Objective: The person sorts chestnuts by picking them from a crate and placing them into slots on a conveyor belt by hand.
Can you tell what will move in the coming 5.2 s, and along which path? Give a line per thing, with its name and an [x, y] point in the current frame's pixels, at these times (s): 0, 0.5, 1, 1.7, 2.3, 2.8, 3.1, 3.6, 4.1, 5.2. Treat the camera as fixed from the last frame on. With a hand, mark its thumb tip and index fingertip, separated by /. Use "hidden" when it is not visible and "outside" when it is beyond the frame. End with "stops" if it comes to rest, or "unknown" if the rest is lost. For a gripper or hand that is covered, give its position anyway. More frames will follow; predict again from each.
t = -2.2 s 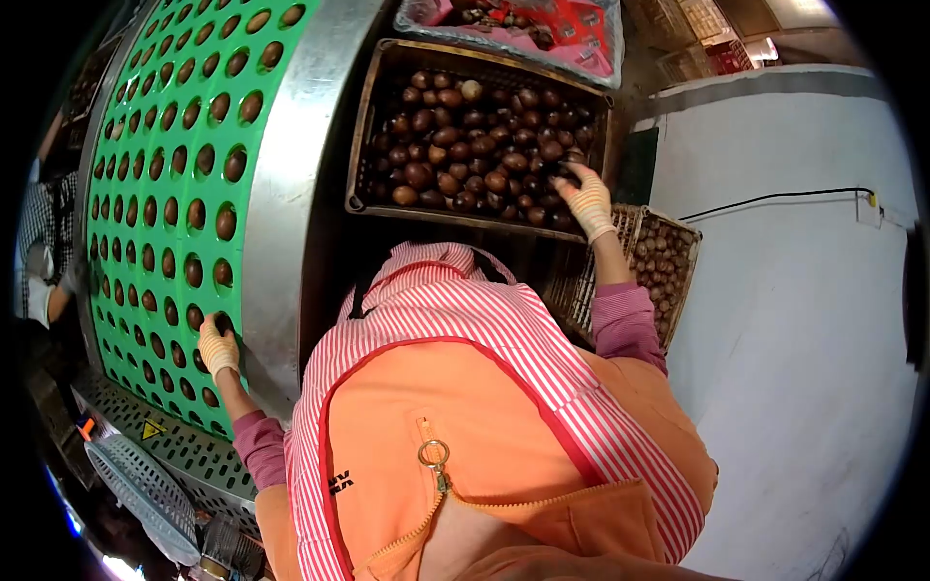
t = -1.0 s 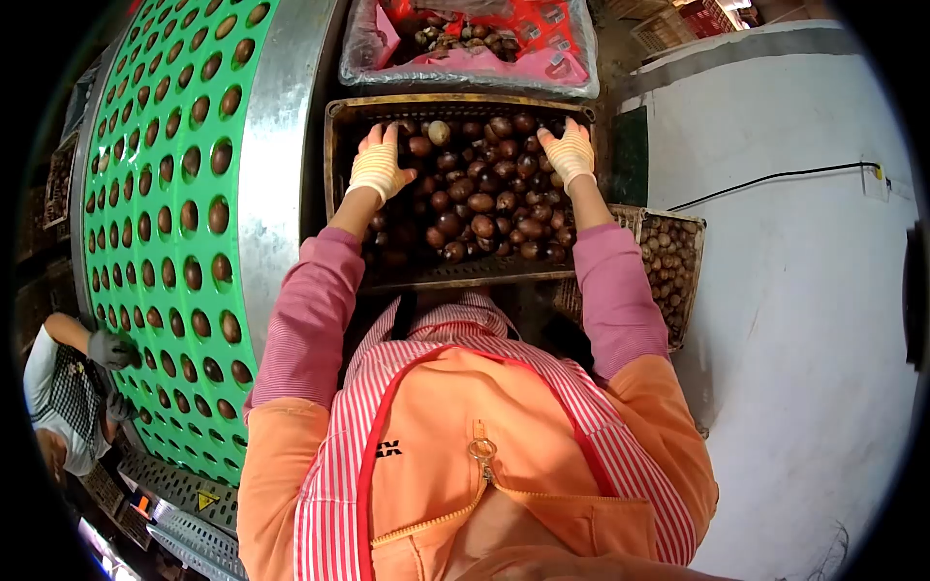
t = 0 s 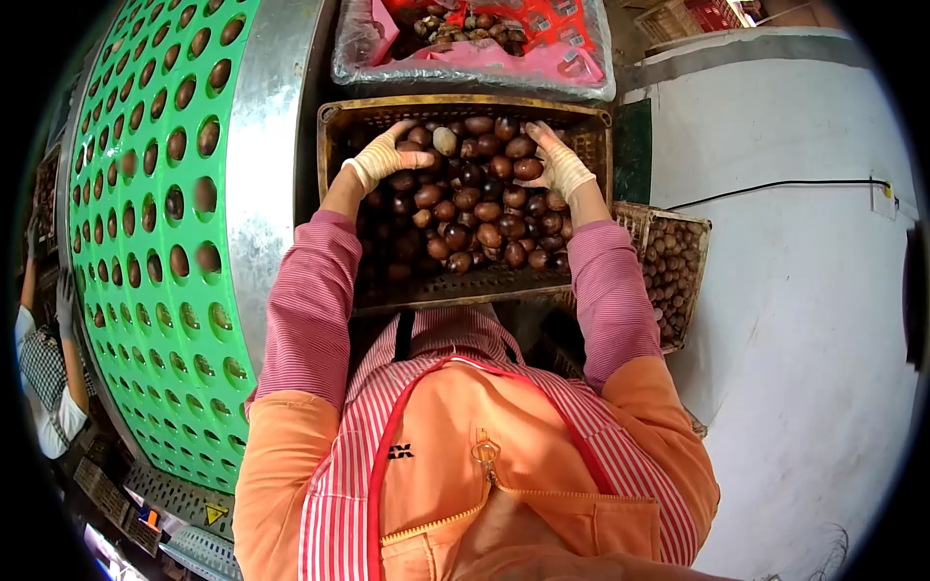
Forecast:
handful of brown chestnuts: [468, 151] [460, 153] [469, 174] [381, 209] [192, 357] [158, 334] hidden hidden hidden hidden
left hand: [434, 163]/[420, 124] [462, 188]/[437, 128] [481, 207]/[461, 146] [405, 257]/[351, 178] [208, 378]/[183, 361] [170, 362]/[149, 346] [157, 348]/[135, 338] [204, 357]/[181, 345] [195, 299]/[193, 283] [409, 254]/[384, 182]
right hand: [526, 121]/[529, 124] [468, 133]/[480, 128] [471, 144]/[464, 139] [375, 167]/[364, 161] [172, 341]/[163, 306] [151, 314]/[134, 289] [143, 317]/[134, 298] [199, 314]/[190, 295] [340, 242]/[341, 222] [473, 266]/[487, 196]

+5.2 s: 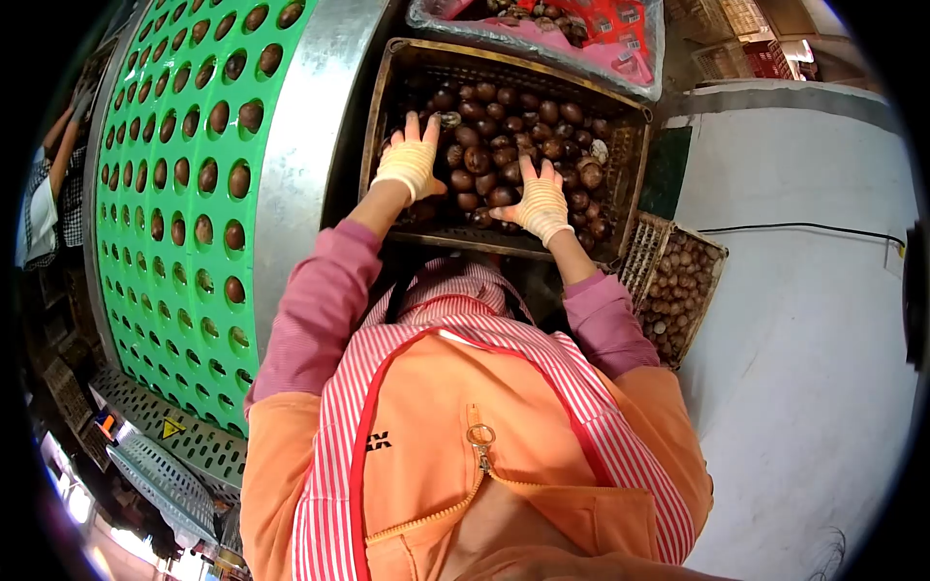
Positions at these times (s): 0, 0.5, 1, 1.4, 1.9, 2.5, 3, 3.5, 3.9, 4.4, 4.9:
handful of brown chestnuts: [472, 186] [480, 178] [478, 181] [477, 175] [384, 150] [215, 353] [202, 361] hidden hidden hidden hidden
left hand: [438, 188]/[433, 115] [453, 201]/[468, 136] [467, 218]/[462, 142] [486, 207]/[456, 142] [405, 186]/[356, 114] [234, 363]/[211, 357] [210, 367]/[192, 356] [159, 316]/[153, 318] [158, 279]/[144, 268] [178, 381]/[171, 375] [202, 321]/[195, 320]
right hand: [497, 216]/[525, 155] [486, 192]/[517, 156] [487, 153]/[480, 152] [485, 139]/[465, 150] [387, 112]/[369, 113] [211, 375]/[198, 344] [174, 296]/[166, 283] [151, 274]/[147, 261] [231, 275]/[211, 267] [243, 400]/[226, 399] [242, 322]/[234, 307]

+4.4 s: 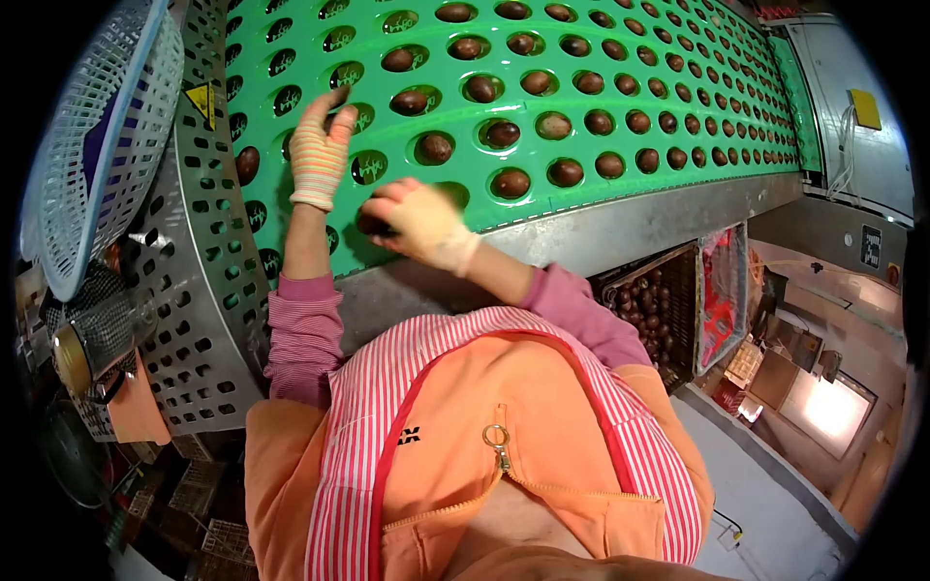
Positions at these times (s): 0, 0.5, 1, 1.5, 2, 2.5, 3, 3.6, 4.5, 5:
handful of brown chestnuts: hidden hidden hidden [623, 333] [624, 331] [629, 334] [629, 338] [649, 332] [337, 198] [254, 128]
left hand: [349, 109]/[345, 90] [451, 137]/[439, 120] [534, 89]/[525, 57] [587, 165]/[609, 126] [613, 336]/[646, 306] [618, 339]/[644, 308] [621, 353]/[642, 311] [643, 346]/[661, 311] [344, 227]/[311, 185] [273, 113]/[256, 107]
right hand: [380, 239]/[367, 210] [536, 229]/[542, 211] [634, 358]/[640, 353] [625, 362]/[649, 356] [628, 336]/[647, 325] [653, 326]/[645, 315] [655, 327]/[639, 314] [663, 318]/[647, 307] [316, 172]/[326, 147] [329, 42]/[341, 46]

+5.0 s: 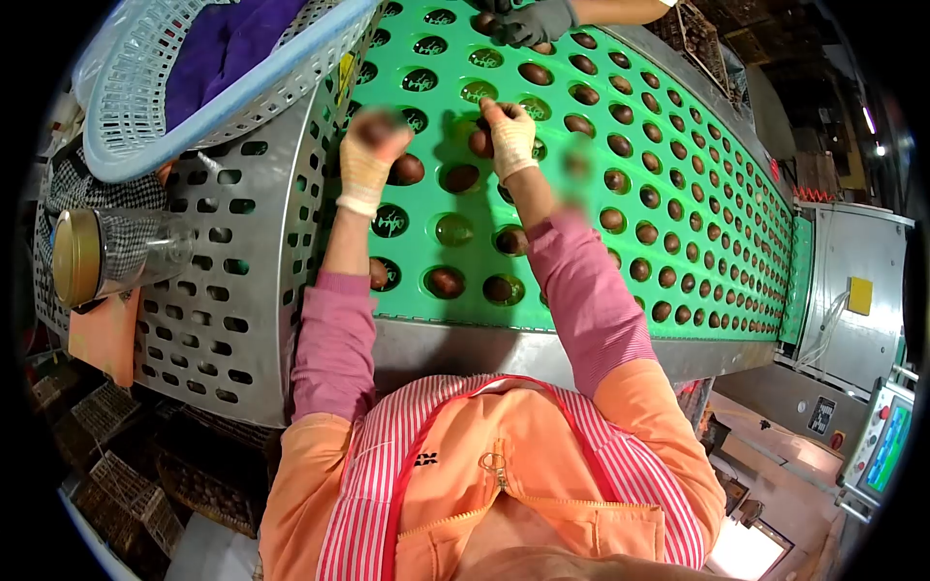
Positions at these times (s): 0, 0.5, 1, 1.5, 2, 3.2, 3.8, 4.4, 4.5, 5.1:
handful of brown chestnuts: [378, 134] [377, 154] [389, 128] hidden hidden hidden hidden hidden hidden hidden
left hand: [408, 134]/[391, 115] [408, 160]/[392, 144] [410, 132]/[387, 99] [413, 178]/[424, 141] [417, 94]/[416, 68] [366, 280]/[381, 259] [541, 325]/[554, 294] [581, 346]/[597, 324] [581, 346]/[596, 324] [641, 407]/[662, 398]
right hand: [483, 98]/[484, 106] [453, 199]/[463, 174] [557, 285]/[565, 271] [581, 347]/[591, 338] [585, 340]/[596, 331] [582, 345]/[596, 337] [620, 433]/[628, 426] [576, 478]/[595, 473] [580, 477]/[596, 470] [586, 449]/[592, 445]

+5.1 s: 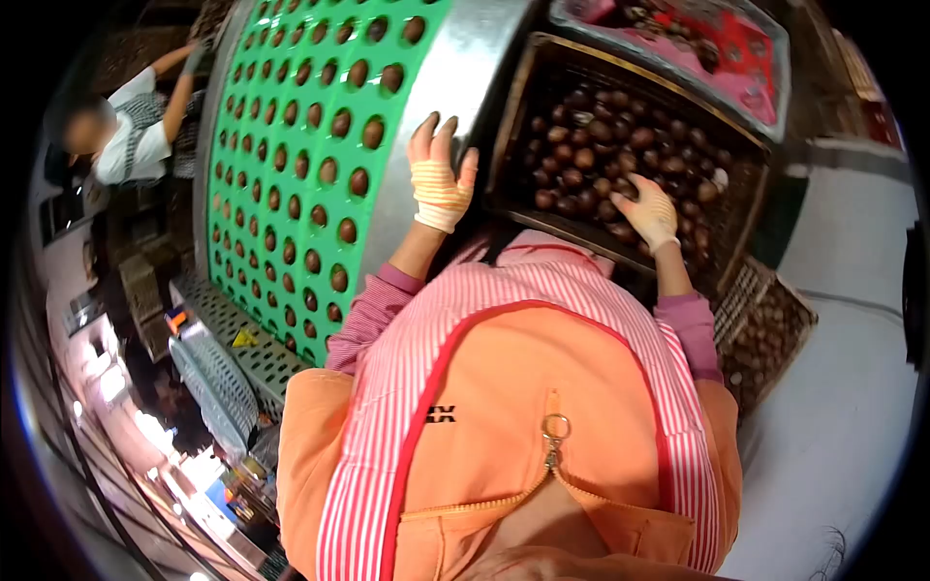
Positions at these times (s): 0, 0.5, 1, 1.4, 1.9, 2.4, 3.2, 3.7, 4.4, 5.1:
handful of brown chestnuts: hidden [609, 200] [600, 194] [589, 203] [590, 206] [595, 205] [604, 192] [330, 192] [284, 210] hidden
left hand: [468, 149]/[447, 118] [566, 192]/[585, 140] [558, 206]/[580, 145] [555, 225]/[567, 158] [575, 231]/[565, 160] [576, 230]/[580, 158] [597, 210]/[583, 150] [334, 209]/[305, 174] [280, 232]/[277, 216] [300, 165]/[292, 153]
right hand: [612, 195]/[629, 172] [629, 247]/[649, 192] [610, 229]/[635, 192] [604, 216]/[629, 192] [608, 201]/[622, 198] [619, 177]/[610, 189] [611, 161]/[593, 164] [308, 169]/[320, 178] [255, 186]/[262, 165] [305, 117]/[305, 102]

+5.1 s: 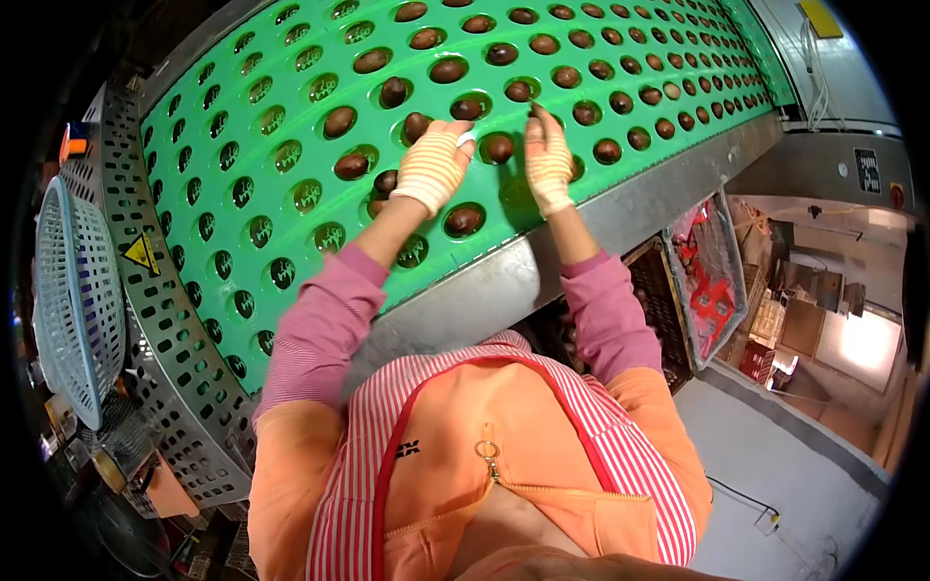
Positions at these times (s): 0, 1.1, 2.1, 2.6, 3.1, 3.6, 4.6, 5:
handful of brown chestnuts: hidden hidden hidden hidden [615, 353] [611, 348] [592, 351] [588, 361]
left hand: [468, 146]/[467, 123] [437, 127]/[407, 105] [422, 188]/[412, 143] [448, 222]/[426, 174] [595, 355]/[618, 328] [584, 345]/[600, 329] [580, 375]/[583, 351] [577, 366]/[580, 349]
right hand: [527, 123]/[533, 107] [568, 211]/[582, 198] [567, 213]/[583, 198] [583, 305]/[598, 286] [616, 354]/[642, 338] [618, 347]/[634, 333] [588, 334]/[601, 320] [586, 339]/[585, 331]

